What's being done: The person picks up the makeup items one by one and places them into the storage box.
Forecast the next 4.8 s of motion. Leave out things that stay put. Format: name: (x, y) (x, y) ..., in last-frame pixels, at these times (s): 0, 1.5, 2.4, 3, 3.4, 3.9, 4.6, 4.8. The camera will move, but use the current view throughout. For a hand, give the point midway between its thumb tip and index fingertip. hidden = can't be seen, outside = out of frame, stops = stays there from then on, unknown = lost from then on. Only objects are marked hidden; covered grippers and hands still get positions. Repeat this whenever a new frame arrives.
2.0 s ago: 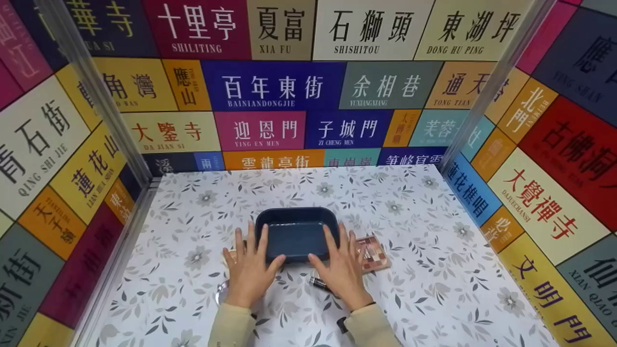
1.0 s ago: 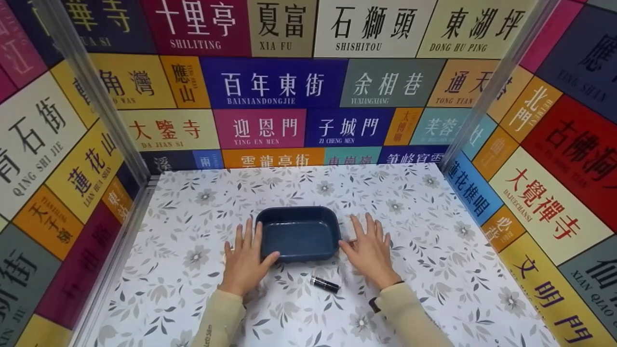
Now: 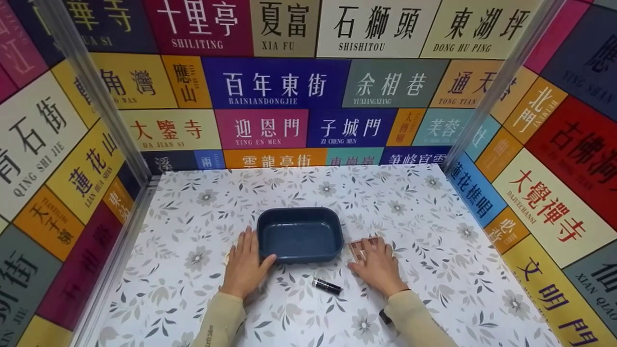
square eyeshadow palette: (366, 253) (367, 246) (356, 231) (344, 222) (336, 218) (326, 218) (315, 222) (315, 222)
right hand: (362, 245) (367, 240) (360, 224) (349, 216) (341, 214) (330, 214) (318, 219) (316, 221)

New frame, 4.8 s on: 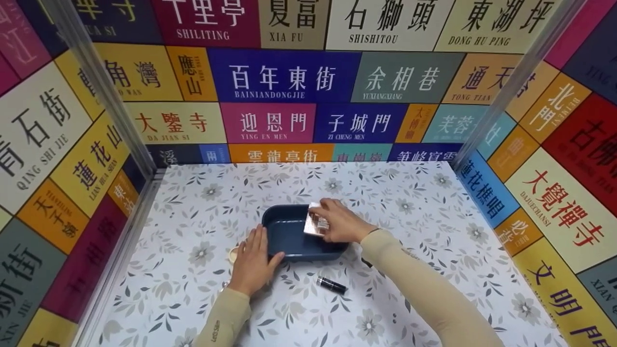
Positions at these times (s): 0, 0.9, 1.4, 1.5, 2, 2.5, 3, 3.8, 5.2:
square eyeshadow palette: (321, 221) (315, 228) (315, 234) stops
right hand: (322, 219) (317, 228) (316, 233) (316, 233) (315, 233) (315, 234) (316, 234) (318, 223) (330, 241)

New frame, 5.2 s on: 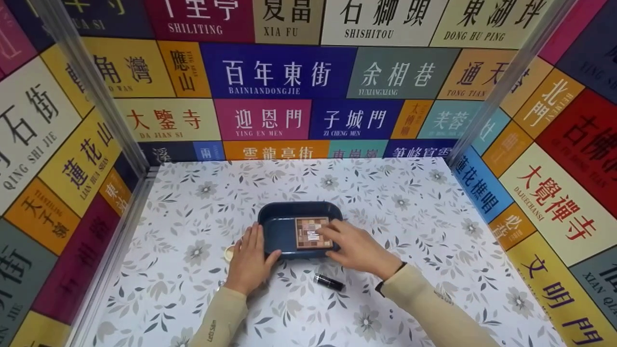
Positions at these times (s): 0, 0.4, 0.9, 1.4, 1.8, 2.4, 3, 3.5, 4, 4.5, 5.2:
black lipstick tube: (329, 281) (329, 281) (329, 281) (328, 282) (328, 283) (329, 278) (330, 265) (329, 246) (327, 230) (324, 231) (320, 238)
right hand: (327, 238) (329, 251) (332, 269) (335, 279) (336, 280) (337, 274) (339, 262) (337, 242) (335, 225) (334, 226) (333, 236)

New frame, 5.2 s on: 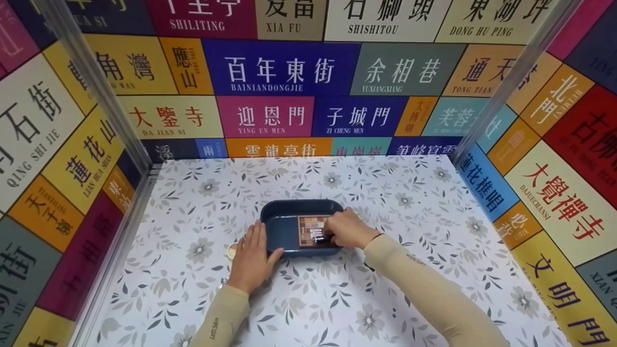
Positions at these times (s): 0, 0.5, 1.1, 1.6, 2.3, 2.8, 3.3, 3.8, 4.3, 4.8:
right hand: (335, 234) (336, 237) (336, 237) (330, 234) (338, 215) (340, 219) unknown

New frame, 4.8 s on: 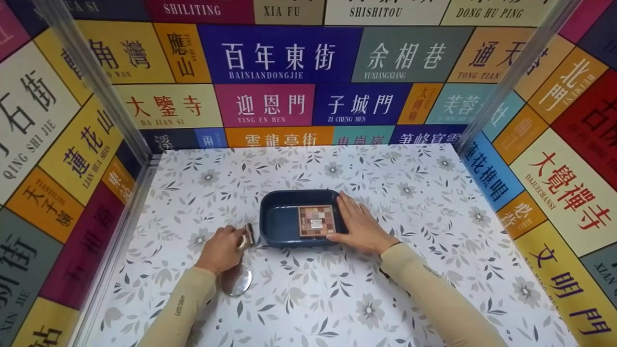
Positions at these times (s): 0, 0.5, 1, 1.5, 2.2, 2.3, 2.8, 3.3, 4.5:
small round gold-rimmed cosmetic jar: (239, 242) (239, 240) (239, 230) (246, 216) (271, 207) (274, 208) (285, 215) (291, 224) (293, 233)
left hand: (250, 236) (249, 238) (249, 229) (255, 217) (280, 206) (283, 206) (292, 214) (298, 223) (301, 225)

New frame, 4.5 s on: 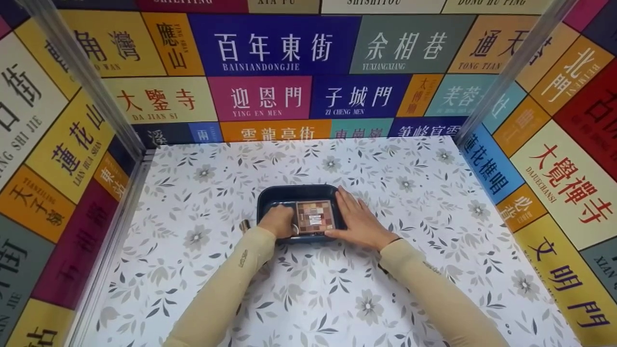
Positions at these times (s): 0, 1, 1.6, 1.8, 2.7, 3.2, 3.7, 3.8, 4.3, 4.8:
round silver mirrored compact: (233, 278) (233, 278) (233, 278) (233, 278) (233, 278) (233, 278) (234, 276) (234, 276) (234, 272) (233, 258)
left hand: (299, 221) (298, 212) (292, 205) (289, 205) (261, 226) (255, 268) (251, 270) (250, 270) (249, 266) (248, 254)

